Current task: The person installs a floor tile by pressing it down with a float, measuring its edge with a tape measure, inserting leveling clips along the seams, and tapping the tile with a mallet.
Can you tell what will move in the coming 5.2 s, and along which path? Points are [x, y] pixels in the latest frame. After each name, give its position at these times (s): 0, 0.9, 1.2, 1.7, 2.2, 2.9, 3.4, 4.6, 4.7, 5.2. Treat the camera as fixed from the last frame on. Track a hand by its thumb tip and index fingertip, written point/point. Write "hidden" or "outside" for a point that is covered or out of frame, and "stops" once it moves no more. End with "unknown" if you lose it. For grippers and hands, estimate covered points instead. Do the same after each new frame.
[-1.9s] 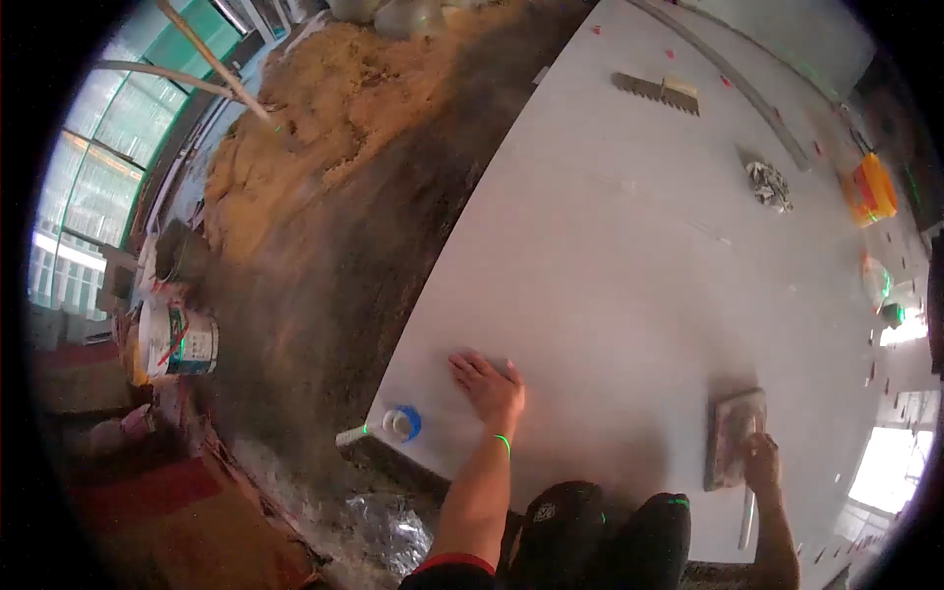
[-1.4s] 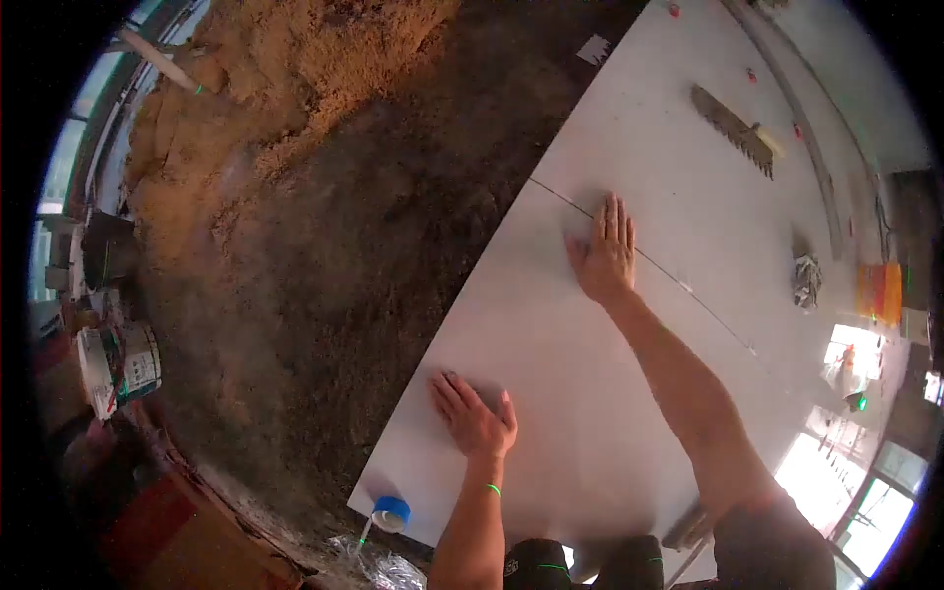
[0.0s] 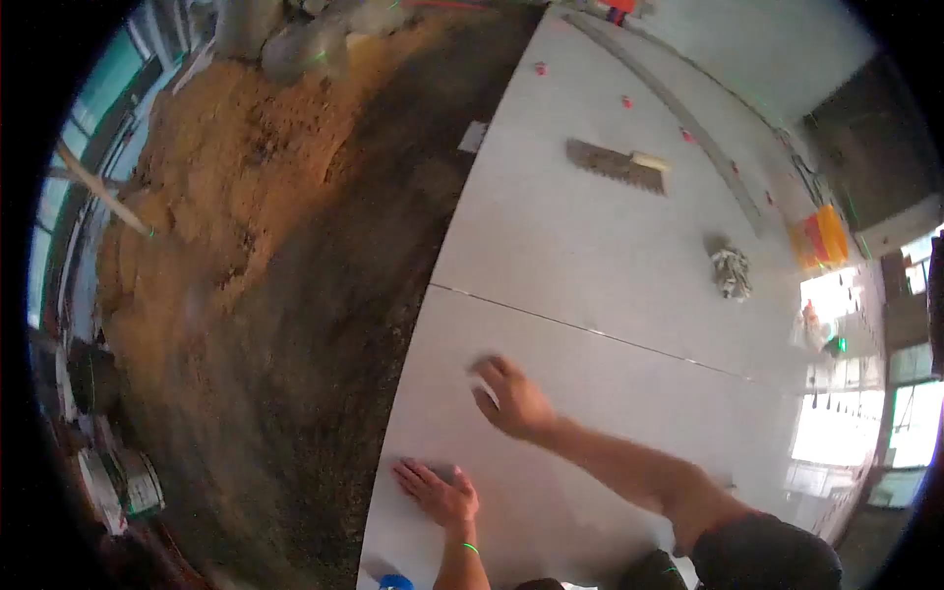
left hand: [455, 470]/[408, 463] [614, 563]/[594, 547] [726, 528]/[720, 517] [773, 541]/[775, 540] [768, 543]/[769, 544] [789, 494]/[792, 494] [789, 489]/[790, 490] [807, 409]/[805, 414] [806, 408]/[804, 413] [801, 425]/[803, 413]
right hand: [481, 391]/[478, 373] [736, 577]/[739, 573] [750, 542]/[756, 543] [761, 525]/[764, 526] [762, 527]/[763, 527] unknown

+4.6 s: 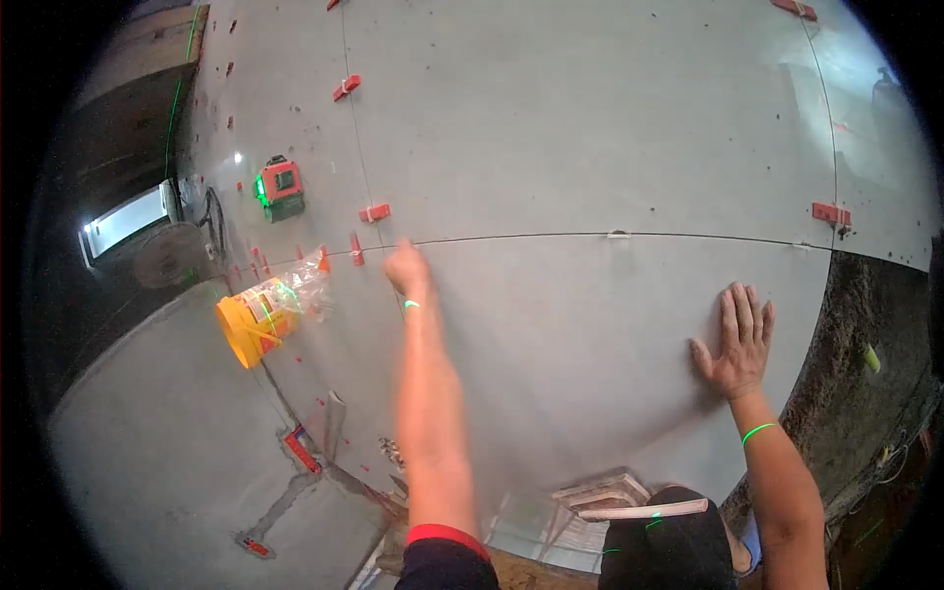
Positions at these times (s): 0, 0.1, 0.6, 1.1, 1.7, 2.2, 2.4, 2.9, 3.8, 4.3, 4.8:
left hand: [404, 239]/[413, 252] [405, 242]/[415, 257] [436, 300]/[416, 299] [446, 342]/[415, 356] [440, 345]/[408, 364] [449, 344]/[417, 361] [443, 344]/[408, 361] [446, 341]/[418, 357] [449, 366]/[407, 368] [512, 487]/[494, 489] [539, 492]/[510, 491]
right hand: [700, 338]/[729, 292] [700, 339]/[729, 293] [698, 339]/[724, 295] [696, 335]/[720, 293] [690, 339]/[716, 293] [721, 308]/[762, 308] [727, 298]/[769, 314] [707, 294]/[767, 305] [689, 295]/[748, 300] [679, 307]/[742, 313] [666, 337]/[694, 295]

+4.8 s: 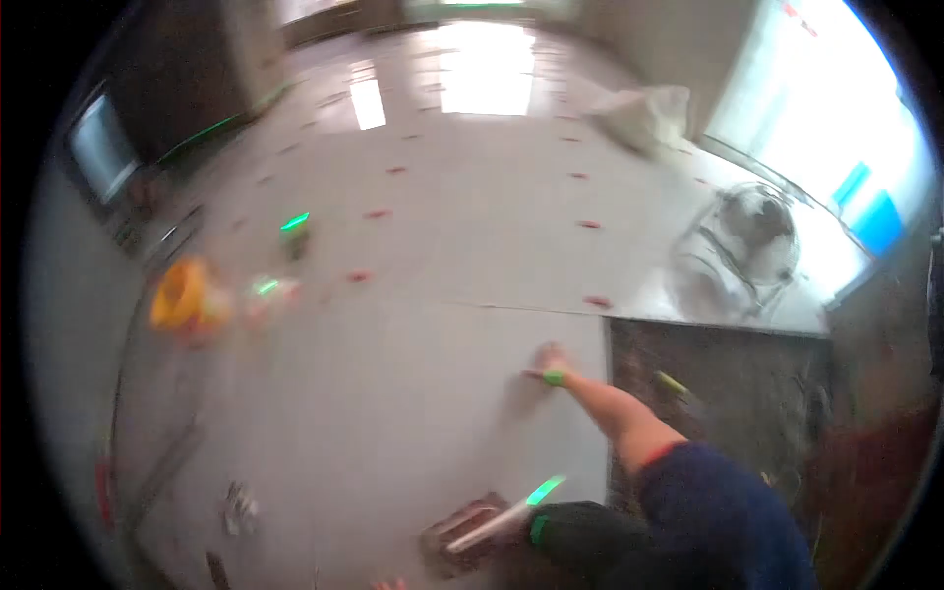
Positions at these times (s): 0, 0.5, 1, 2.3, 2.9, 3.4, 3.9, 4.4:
left hand: [400, 563]/[365, 560] [498, 511]/[450, 504] outside [857, 391]/[848, 405] [843, 285]/[841, 299] [833, 275]/[826, 277] [808, 247]/[807, 256] [858, 254]/[859, 264]
right hand: [523, 374]/[538, 357] [647, 491]/[647, 487] [709, 567]/[713, 518] [909, 368]/[905, 378] [892, 298]/[890, 307] [836, 223]/[837, 231] [772, 196]/[773, 195] [770, 206]/[772, 210]

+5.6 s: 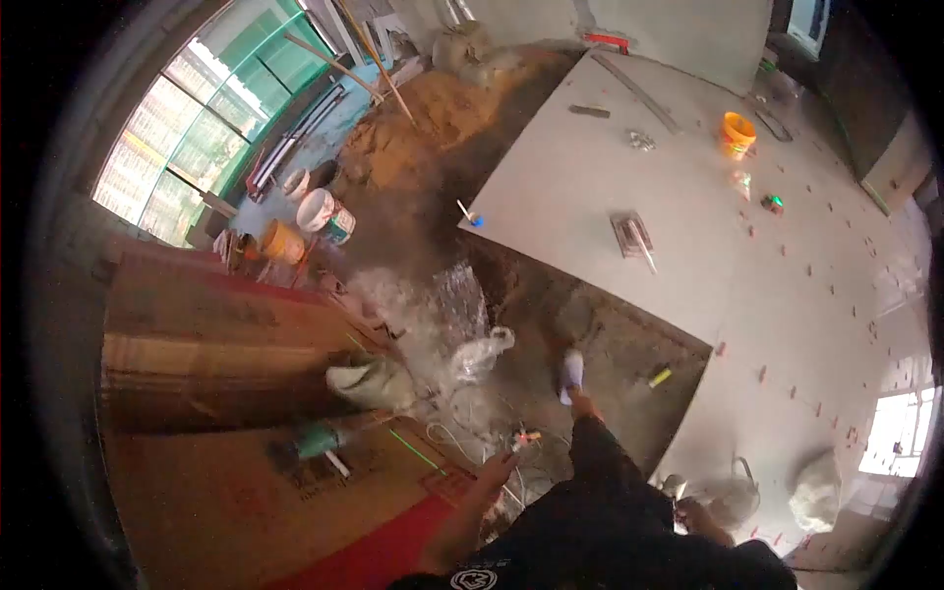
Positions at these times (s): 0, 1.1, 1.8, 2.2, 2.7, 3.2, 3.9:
white rubber mallet: [674, 491] [501, 259] [436, 198] [439, 152] [450, 149] [433, 159] [464, 170]
left hand: [515, 461]/[513, 459] [295, 273]/[297, 277] [378, 127]/[383, 129] [439, 94]/[442, 96] [502, 132]/[516, 132] [491, 162]/[504, 171] [523, 149]/[523, 155]
right hand: [674, 513]/[674, 514] [487, 257]/[493, 259] [415, 201]/[423, 205] [423, 150]/[417, 154] [439, 147]/[431, 148] [426, 151]/[420, 149] [459, 165]/[462, 161]

